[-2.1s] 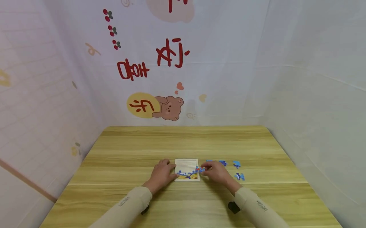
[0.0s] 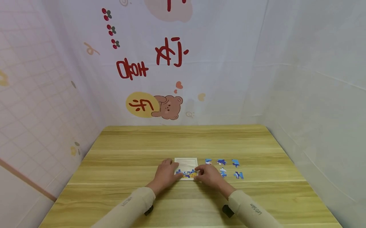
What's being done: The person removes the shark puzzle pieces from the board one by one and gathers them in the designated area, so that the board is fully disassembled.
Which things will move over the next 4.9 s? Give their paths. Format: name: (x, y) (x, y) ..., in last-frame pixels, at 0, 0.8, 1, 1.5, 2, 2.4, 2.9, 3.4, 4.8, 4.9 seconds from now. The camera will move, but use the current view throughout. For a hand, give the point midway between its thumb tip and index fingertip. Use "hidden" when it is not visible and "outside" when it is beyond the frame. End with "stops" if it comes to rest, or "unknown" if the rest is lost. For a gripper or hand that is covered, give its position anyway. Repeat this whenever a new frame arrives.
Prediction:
yellow shark corner puzzle piece: (193, 175) (194, 175) (194, 175) (193, 173) (197, 174) (210, 183) (232, 187) (242, 187) stops
right hand: (194, 176) (193, 179) (194, 179) (194, 177) (197, 177) (211, 186) (233, 190) (245, 191) (200, 175) (195, 175)

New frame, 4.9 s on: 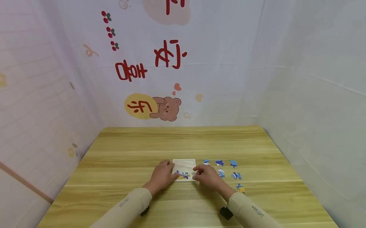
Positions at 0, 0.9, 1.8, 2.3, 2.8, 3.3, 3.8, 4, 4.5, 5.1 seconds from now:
blue, white and yellow edge puzzle piece: (186, 175) (185, 176) (185, 175) (193, 176) (207, 182) (218, 186) (223, 187) stops
right hand: (193, 176) (186, 179) (186, 177) (194, 179) (208, 183) (220, 188) (226, 190) (226, 190) (217, 185) (185, 177)

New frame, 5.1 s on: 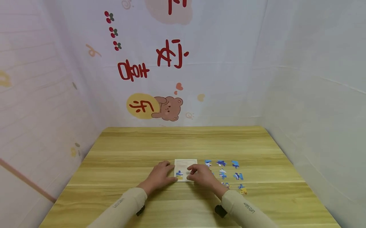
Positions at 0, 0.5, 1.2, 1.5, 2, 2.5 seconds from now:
blue and sandy yellow corner puzzle piece: (179, 175) (179, 175) (179, 175) (181, 175) (197, 177) (207, 182)
right hand: (187, 176) (180, 180) (180, 179) (182, 177) (198, 181) (207, 186)

